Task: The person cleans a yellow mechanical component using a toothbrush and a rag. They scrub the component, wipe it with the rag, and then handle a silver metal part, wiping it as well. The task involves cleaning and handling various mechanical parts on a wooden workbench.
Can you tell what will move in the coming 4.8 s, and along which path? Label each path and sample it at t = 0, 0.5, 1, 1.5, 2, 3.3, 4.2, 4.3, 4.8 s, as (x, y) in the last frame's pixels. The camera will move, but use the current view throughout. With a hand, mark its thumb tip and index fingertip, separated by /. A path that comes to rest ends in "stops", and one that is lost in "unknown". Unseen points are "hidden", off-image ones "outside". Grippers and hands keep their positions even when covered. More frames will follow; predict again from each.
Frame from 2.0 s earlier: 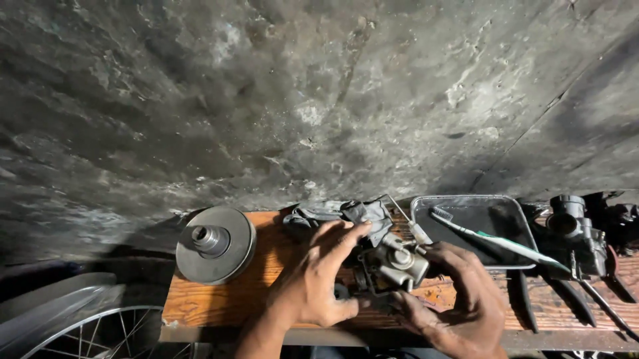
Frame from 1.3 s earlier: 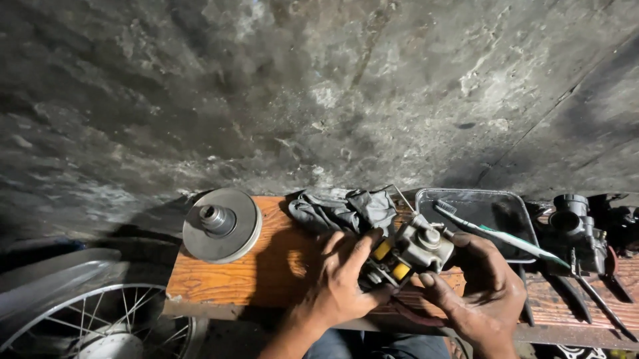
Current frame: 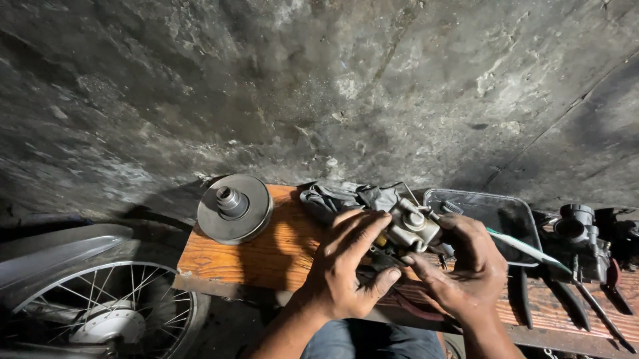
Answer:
silver carburetor float bowl: (411, 226) (395, 232) (392, 234) (403, 239) (397, 236) stops
left hand: (394, 272)/(388, 217) (409, 272)/(378, 200) (395, 264)/(389, 206) (391, 269)/(398, 206) (384, 249)/(403, 192) (383, 254)/(399, 204) (377, 252)/(398, 208) (376, 252)/(397, 207) (376, 259)/(395, 207)
right hand: (409, 255)/(445, 223) (416, 267)/(425, 236) (433, 257)/(435, 223) (421, 260)/(425, 220) (405, 264)/(427, 224) (399, 258)/(420, 230) (401, 264)/(415, 232) (402, 265)/(417, 233) (403, 266)/(421, 228)

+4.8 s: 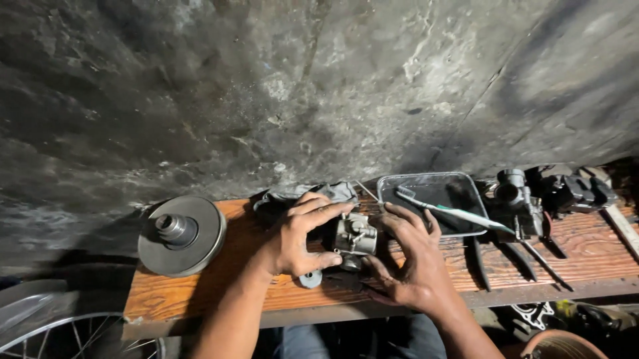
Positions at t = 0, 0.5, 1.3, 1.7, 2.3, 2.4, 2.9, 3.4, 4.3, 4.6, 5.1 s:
carburetor body with yellow floats: (351, 259) (356, 256) (362, 254) (362, 253) (361, 249) (364, 248) (361, 249) (359, 252) stops
left hand: (340, 261)/(350, 204) (348, 260)/(344, 209) (347, 263)/(343, 212) (351, 251)/(345, 207) (352, 240)/(340, 201) (351, 240)/(342, 200) (353, 241)/(342, 200) (354, 245)/(342, 198) (348, 252)/(343, 198) (344, 250)/(340, 197) (341, 248)/(338, 196)
right hand: (367, 261)/(378, 220) (383, 254)/(372, 220) (389, 251)/(361, 202) (379, 256)/(375, 221) (377, 253)/(364, 210) (374, 243)/(362, 208) (367, 240)/(359, 203) (373, 245)/(365, 202) (373, 246)/(365, 202) stops

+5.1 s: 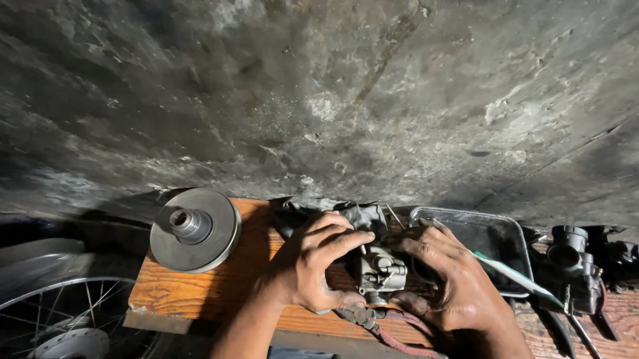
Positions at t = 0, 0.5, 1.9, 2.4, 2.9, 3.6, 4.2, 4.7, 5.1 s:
left hand: (363, 301)/(369, 234) (370, 300)/(369, 237) (319, 258)/(325, 236) (322, 252)/(328, 234) (341, 253)/(342, 237) (373, 294)/(372, 246) stops
right hand: (393, 298)/(395, 244) (392, 296)/(393, 245) (401, 294)/(399, 247) (398, 295)/(396, 248) (463, 271)/(466, 232) (457, 324)/(461, 302) (438, 320)/(442, 297) (441, 305)/(451, 304) (445, 316)/(449, 298)

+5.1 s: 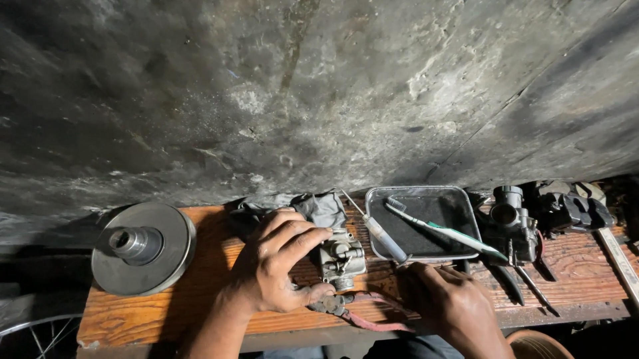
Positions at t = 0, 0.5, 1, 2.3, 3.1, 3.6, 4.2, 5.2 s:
carburetor body with yellow floats: (342, 280) (342, 280) (339, 282) (316, 278) stops
gray rag: (308, 210) (308, 210) (308, 210) (308, 210) (308, 210) (308, 210) (308, 210) (324, 218)
small metal screw: hidden (415, 285) (385, 289) (363, 263) (360, 265) (363, 268) hidden hidden
left hand: (334, 288)/(329, 233) (332, 287)/(328, 233) (331, 289)/(327, 233) (304, 268)/(324, 231) (302, 268)/(324, 233) (312, 274)/(323, 232) (339, 303)/(337, 230) (305, 239)/(327, 205)
right hand: (410, 290)/(411, 273) (425, 288)/(423, 283) (388, 298)/(395, 285) (375, 272)/(378, 260) (367, 276)/(373, 261) (372, 285)/(371, 267) (487, 253)/(491, 249) (442, 286)/(446, 279)

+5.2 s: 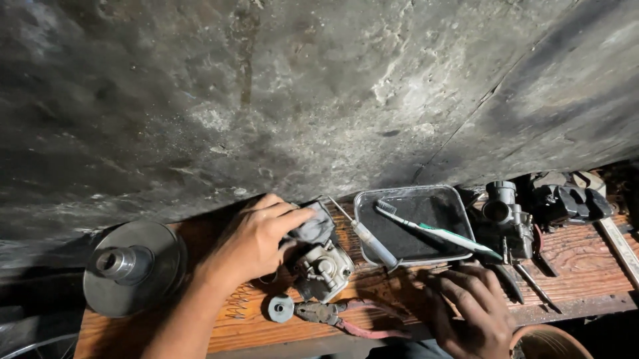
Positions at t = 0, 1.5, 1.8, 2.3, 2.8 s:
gray rag: (312, 225) (282, 226) stops
left hand: (294, 247)/(314, 212) (286, 269)/(286, 228) (289, 268)/(288, 230) (287, 262)/(287, 230) (290, 259)/(288, 230)
right hand: (432, 291)/(436, 283) (416, 238)/(388, 238) (406, 235)/(380, 238) (425, 234)/(422, 230) (439, 238)/(424, 233)

